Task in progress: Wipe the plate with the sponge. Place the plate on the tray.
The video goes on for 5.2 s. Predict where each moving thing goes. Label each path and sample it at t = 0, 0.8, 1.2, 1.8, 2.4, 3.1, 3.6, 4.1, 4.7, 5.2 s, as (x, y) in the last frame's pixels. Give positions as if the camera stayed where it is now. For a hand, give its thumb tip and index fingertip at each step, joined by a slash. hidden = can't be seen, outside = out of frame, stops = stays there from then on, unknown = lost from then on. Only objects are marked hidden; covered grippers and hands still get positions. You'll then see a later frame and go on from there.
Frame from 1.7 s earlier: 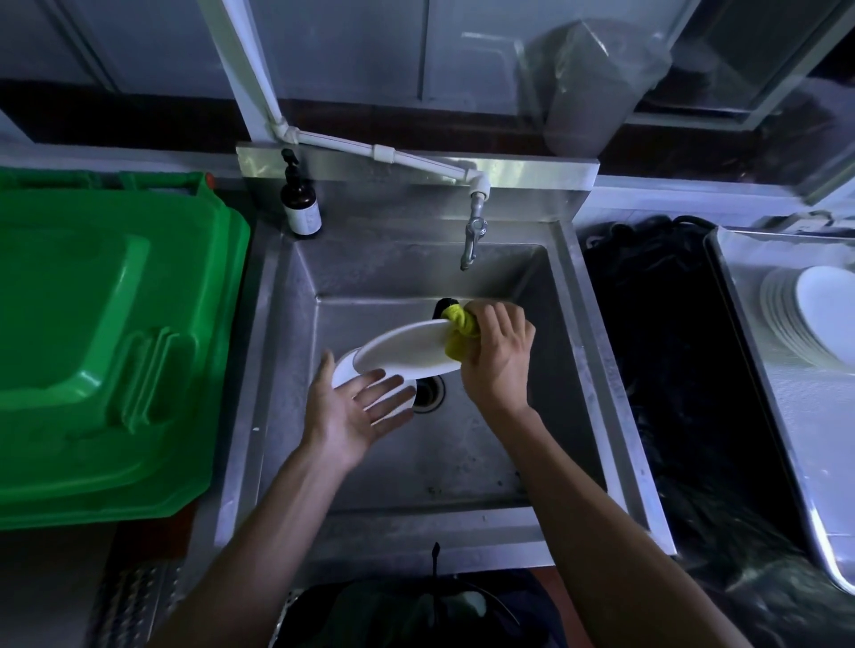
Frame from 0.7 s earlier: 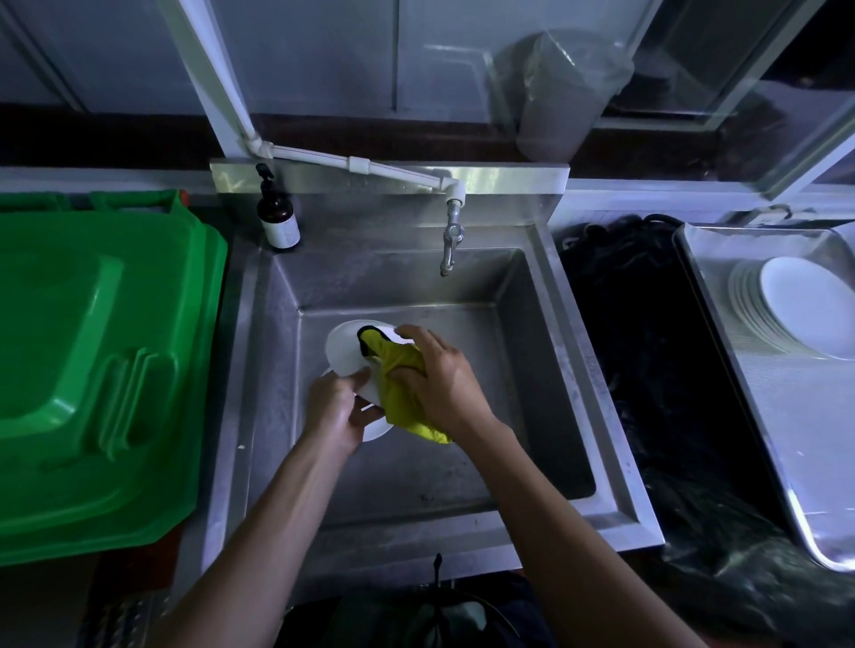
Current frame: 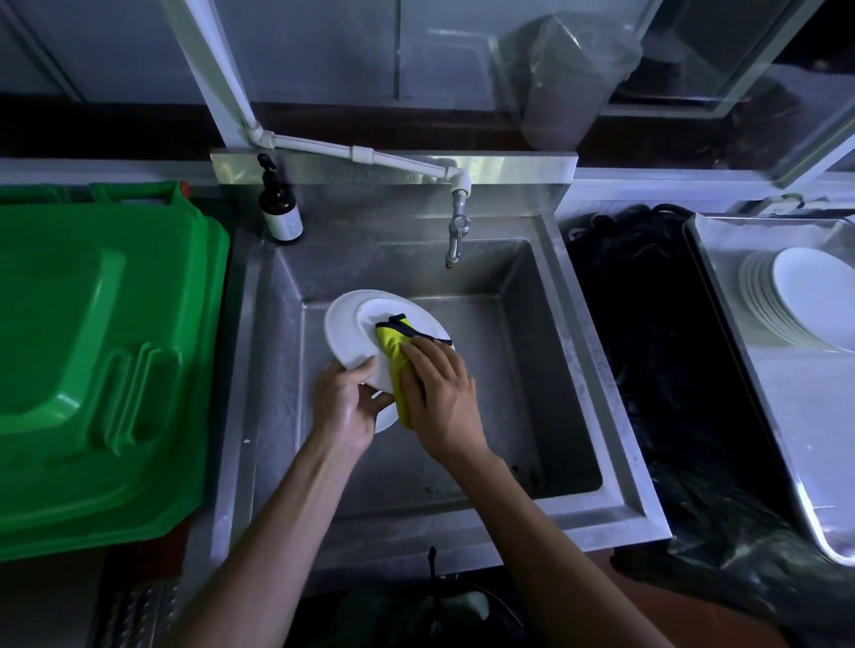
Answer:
yellow sponge cloth with black trim: (402, 359) (444, 330) (406, 324) (372, 352) (414, 332) (402, 339) (444, 360) (593, 372) (791, 391) outside
round white plate: (386, 341) (404, 361) (407, 377) (408, 388) (407, 382) (382, 327) (396, 324) (642, 274) outside outside
left hand: (380, 362)/(380, 341) (378, 397)/(386, 375) (388, 406)/(398, 385) (387, 410)/(395, 391) (385, 410)/(391, 385) (373, 358)/(377, 335) (380, 353)/(381, 333) (542, 311)/(550, 305) (807, 281)/(845, 272) (847, 306)/outside
right hand: (407, 372)/(406, 348) (454, 327)/(448, 303) (419, 332)/(406, 303) (385, 366)/(367, 343) (424, 335)/(417, 314) (398, 363)/(402, 335) (462, 368)/(448, 345) (619, 354)/(602, 329) (814, 382)/(802, 354) outside

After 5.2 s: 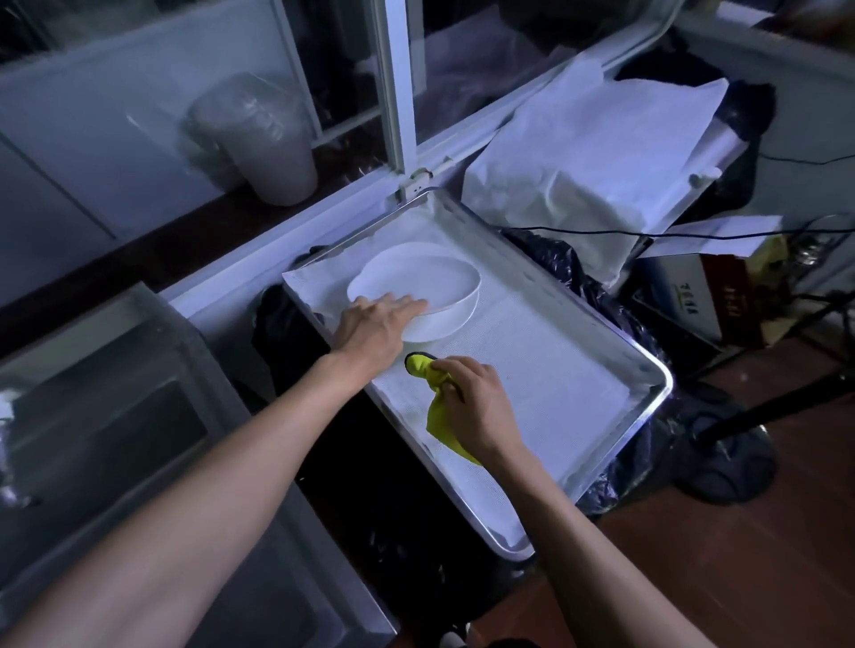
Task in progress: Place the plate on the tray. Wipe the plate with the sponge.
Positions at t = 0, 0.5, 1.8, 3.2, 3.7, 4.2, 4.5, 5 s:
yellow sponge cloth with black trim: (440, 406) (445, 406) (153, 560) outside outside outside outside outside
round white plate: outside outside outside (104, 647) (114, 645) outside outside outside
left hand: (385, 318)/(425, 293) (391, 340)/(428, 309) (105, 609)/(110, 579) outside outside outside outside outside
right hand: (457, 390)/(433, 368) (458, 392)/(440, 370) (159, 534)/(136, 523) (82, 632)/(63, 638) (95, 632)/(76, 636) outside outside outside

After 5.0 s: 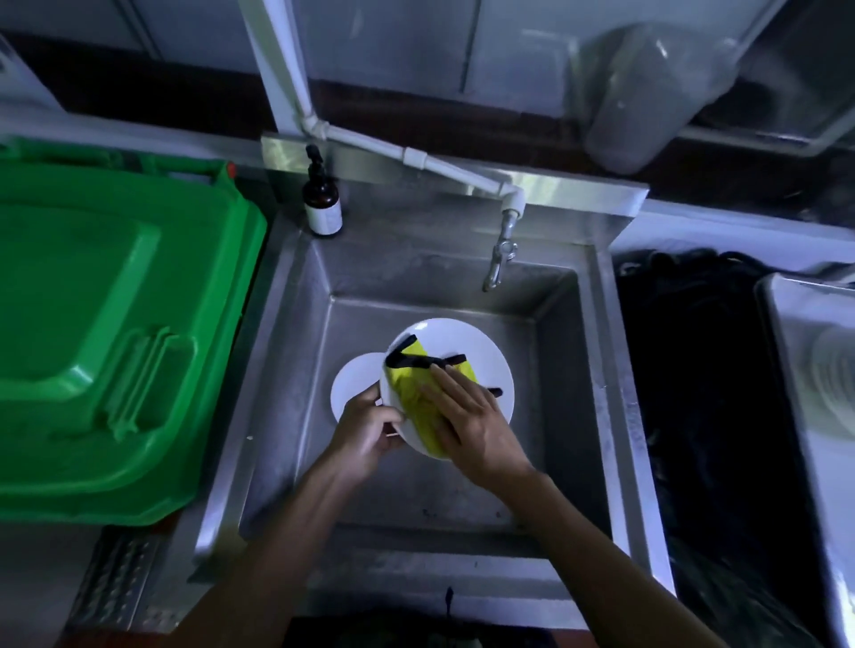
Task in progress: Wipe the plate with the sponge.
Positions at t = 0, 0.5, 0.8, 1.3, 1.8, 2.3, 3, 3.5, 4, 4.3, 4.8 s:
yellow sponge cloth with black trim: (422, 391) (422, 365) (437, 325) (477, 341) (428, 381) (465, 378) (442, 343) (387, 378) (393, 343) (421, 320) (449, 346)
round white plate: (448, 387) (463, 385) (461, 391) (447, 364) (441, 368) (428, 372) (450, 418) (436, 401) (435, 411) (412, 387) (406, 354)
left hand: (403, 425)/(417, 390) (405, 415)/(425, 383) (405, 415)/(422, 385) (405, 408)/(413, 369) (400, 411)/(409, 375) (386, 420)/(392, 376) (394, 443)/(415, 404) (382, 441)/(403, 399) (375, 438)/(395, 402) (368, 429)/(382, 389) (374, 411)/(375, 374)
right hand: (433, 416)/(424, 382) (423, 404)/(408, 362) (437, 349)/(428, 307) (473, 368)/(470, 329) (414, 412)/(412, 371) (455, 410)/(458, 372) (449, 359)/(444, 316) (382, 424)/(381, 370) (392, 359)/(375, 325) (421, 327)/(417, 291) (439, 372)/(450, 338)

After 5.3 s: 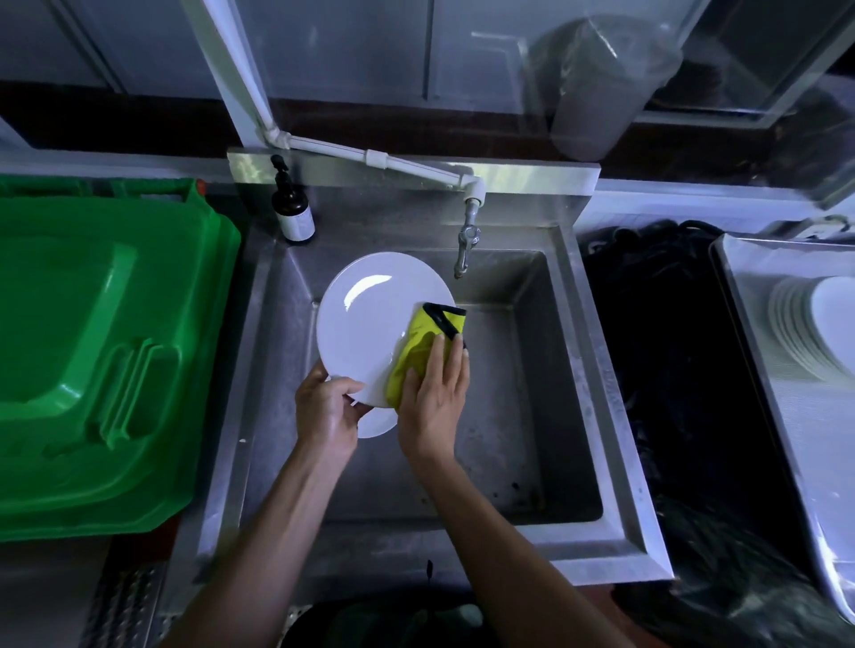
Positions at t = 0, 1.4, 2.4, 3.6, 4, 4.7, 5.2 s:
yellow sponge cloth with black trim: (425, 349) (444, 327) (518, 333) (490, 373) (503, 352) (483, 337) (478, 371)
round white plate: (386, 329) (391, 349) (462, 340) (453, 351) (465, 360) (517, 401) (516, 402)
left hand: (360, 391)/(358, 353) (340, 357)/(358, 343) (446, 333)/(456, 341) (451, 371)/(448, 358) (466, 389)/(451, 361) (514, 427)/(500, 395) (502, 429)/(496, 399)
right hand: (418, 370)/(440, 338) (446, 323)/(443, 298) (538, 340)/(527, 317) (501, 387)/(487, 358) (516, 358)/(505, 331) (503, 346)/(479, 320) (495, 397)/(468, 370)

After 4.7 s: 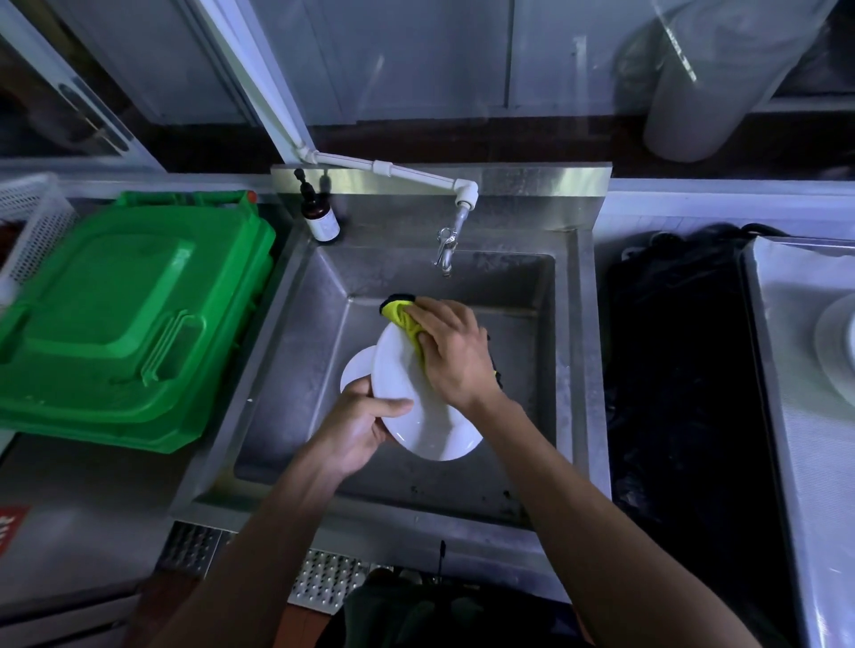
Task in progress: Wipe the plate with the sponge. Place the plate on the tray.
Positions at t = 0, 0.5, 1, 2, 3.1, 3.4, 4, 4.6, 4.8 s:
yellow sponge cloth with black trim: (407, 325) (388, 352) (428, 337) (403, 355) (456, 314) (436, 316) (525, 396) (831, 489) outside
round white plate: (429, 386) (424, 385) (419, 383) (392, 335) (428, 352) (428, 349) (502, 299) (827, 325) outside
left hand: (414, 407)/(420, 380) (402, 408)/(408, 381) (401, 409)/(408, 377) (381, 348)/(392, 334) (406, 375)/(421, 358) (419, 366)/(430, 354) (475, 327)/(455, 327) (749, 344)/(837, 342) (852, 364)/outside
right hand: (424, 334)/(408, 309) (402, 378)/(377, 350) (440, 341)/(431, 312) (404, 375)/(403, 345) (468, 316)/(466, 284) (448, 326)/(443, 294) (544, 374)/(526, 350) outside/(843, 426) outside

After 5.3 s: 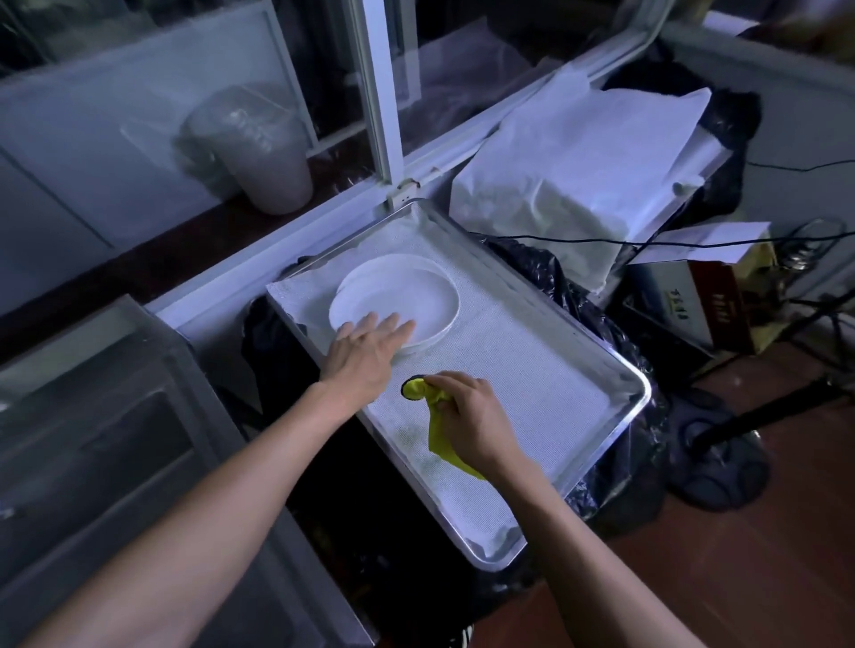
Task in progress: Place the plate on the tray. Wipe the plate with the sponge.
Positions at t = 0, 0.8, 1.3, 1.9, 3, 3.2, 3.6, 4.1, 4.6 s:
yellow sponge cloth with black trim: (441, 424) (442, 428) (430, 440) (202, 550) outside outside outside outside outside
left hand: (376, 349)/(410, 314) (410, 349)/(412, 313) (375, 364)/(386, 335) (136, 587)/(151, 573) outside outside outside outside outside
right hand: (443, 397)/(419, 387) (446, 407)/(425, 389) (438, 415)/(412, 399) (203, 515)/(172, 510) outside outside outside outside outside

